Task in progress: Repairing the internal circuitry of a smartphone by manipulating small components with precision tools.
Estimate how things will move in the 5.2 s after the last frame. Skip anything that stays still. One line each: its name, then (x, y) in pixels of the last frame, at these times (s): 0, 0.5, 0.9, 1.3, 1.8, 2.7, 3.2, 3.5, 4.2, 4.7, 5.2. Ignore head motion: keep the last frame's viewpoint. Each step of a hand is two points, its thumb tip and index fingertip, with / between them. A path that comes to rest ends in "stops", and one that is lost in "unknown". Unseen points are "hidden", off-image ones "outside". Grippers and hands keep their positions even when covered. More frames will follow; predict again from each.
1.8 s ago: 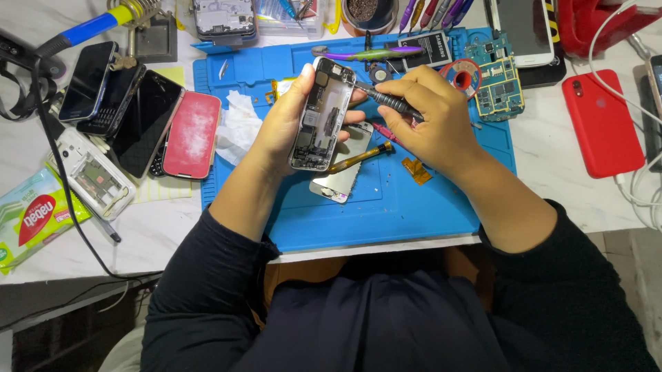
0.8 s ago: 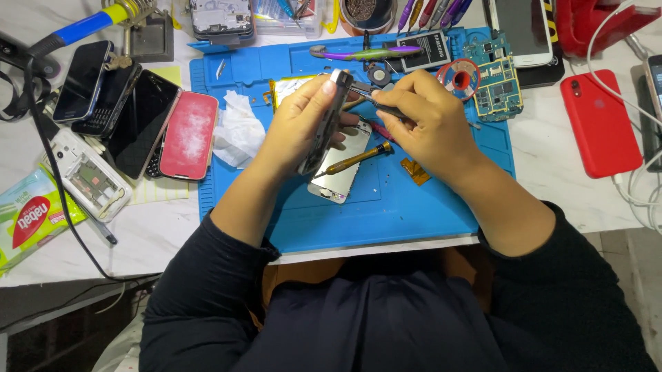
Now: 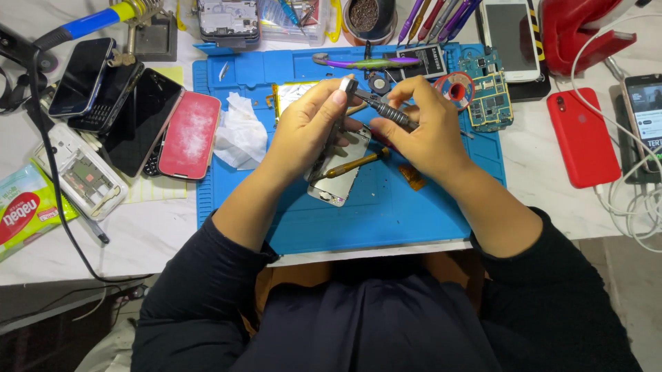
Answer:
right hand: (382, 107)/(389, 101) (386, 106)/(392, 83) (380, 114)/(399, 67) (384, 106)/(392, 73) (376, 119)/(395, 73) (382, 110)/(384, 82) (374, 121)/(382, 81) (372, 129)/(384, 79) (376, 115)/(378, 90) stops

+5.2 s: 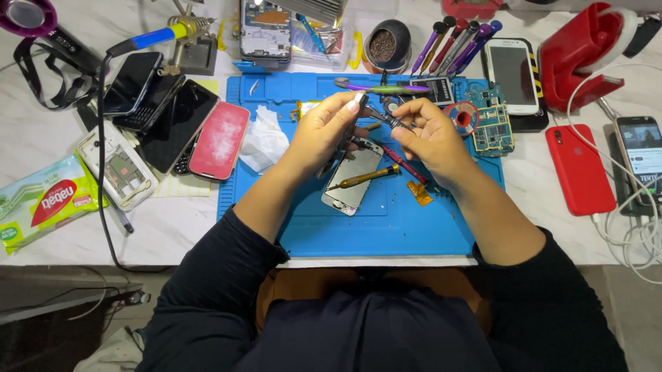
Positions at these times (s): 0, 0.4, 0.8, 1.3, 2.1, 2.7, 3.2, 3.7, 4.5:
opened silver smartphone housing: (343, 135) (343, 135) (344, 137) (340, 131) (340, 127) (335, 119) (329, 120) (342, 142) (339, 128)
dark ribbed precision screwdriver: (394, 121) (395, 121) (398, 123) (395, 122) (390, 132) (390, 126) (395, 122) (460, 85) (408, 117)
left hand: (357, 104)/(368, 98) (357, 104)/(369, 98) (355, 103)/(369, 100) (346, 96)/(359, 90) (329, 87)/(369, 95) (320, 84)/(364, 92) (314, 82)/(356, 92) (352, 106)/(370, 123) (331, 100)/(359, 110)
right hand: (392, 129)/(393, 113) (393, 128)/(393, 112) (392, 128)/(394, 112) (393, 127)/(394, 114) (389, 134)/(388, 122) (387, 136)/(388, 125) (395, 130)/(396, 119) (452, 102)/(471, 74) (405, 122)/(401, 104)

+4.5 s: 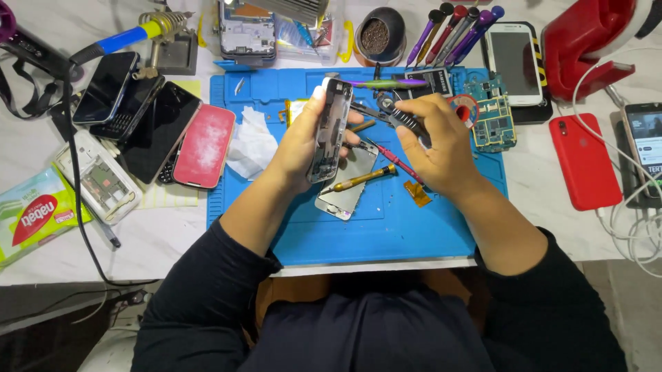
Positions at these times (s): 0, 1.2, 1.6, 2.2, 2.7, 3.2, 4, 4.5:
opened silver smartphone housing: (330, 130) (308, 120) (311, 120) (323, 127) (316, 121) (328, 128) (346, 138) (309, 119)
dark ribbed precision screwdriver: (403, 119) (410, 129) (385, 155) (376, 159) (379, 160) (377, 222) (443, 134) (363, 190)
left hand: (320, 101)/(351, 108) (295, 80)/(326, 88) (305, 81)/(331, 94) (317, 91)/(309, 78) (314, 90)/(299, 72) (332, 98)/(313, 71) (343, 117)/(345, 71) (286, 87)/(341, 80)
right hand: (401, 124)/(396, 105) (401, 135)/(420, 132) (384, 158)/(393, 161) (383, 167)/(389, 169) (384, 166)/(389, 168) (403, 178)/(406, 180) (427, 162)/(426, 138) (377, 190)/(372, 192)

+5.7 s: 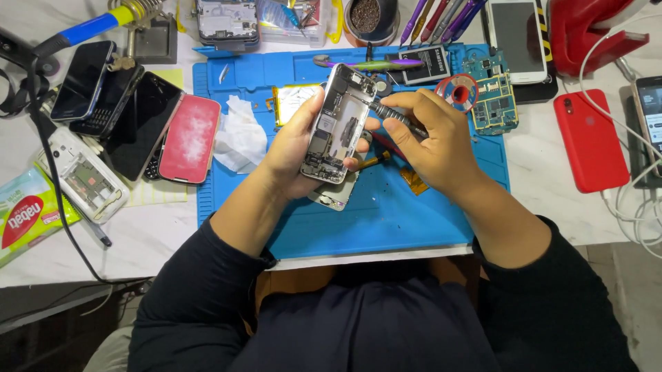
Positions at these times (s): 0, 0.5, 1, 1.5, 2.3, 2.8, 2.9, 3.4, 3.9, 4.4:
opened silver smartphone housing: (339, 124) (337, 124) (336, 121) (338, 122) (338, 128) (335, 136) stops
dark ribbed precision screwdriver: (391, 115) (384, 126) (376, 130) (368, 137) (374, 133) (378, 133) (377, 132) (382, 129) (380, 128) (388, 128)
left hand: (324, 88)/(370, 110) (324, 93)/(362, 111) (321, 96)/(360, 115) (310, 84)/(367, 117) (330, 100)/(363, 119) (325, 94)/(371, 122) (324, 95)/(370, 123) (326, 98)/(367, 119) (328, 96)/(361, 117) (336, 99)/(358, 121)
right hand: (388, 117)/(385, 103) (381, 127)/(378, 115) (378, 131)/(374, 120) (372, 143)/(370, 128) (373, 138)/(374, 127) (376, 136)/(376, 125) (376, 135)/(377, 125) (379, 133)/(382, 122) (380, 130)/(379, 120) (386, 128)/(381, 119)

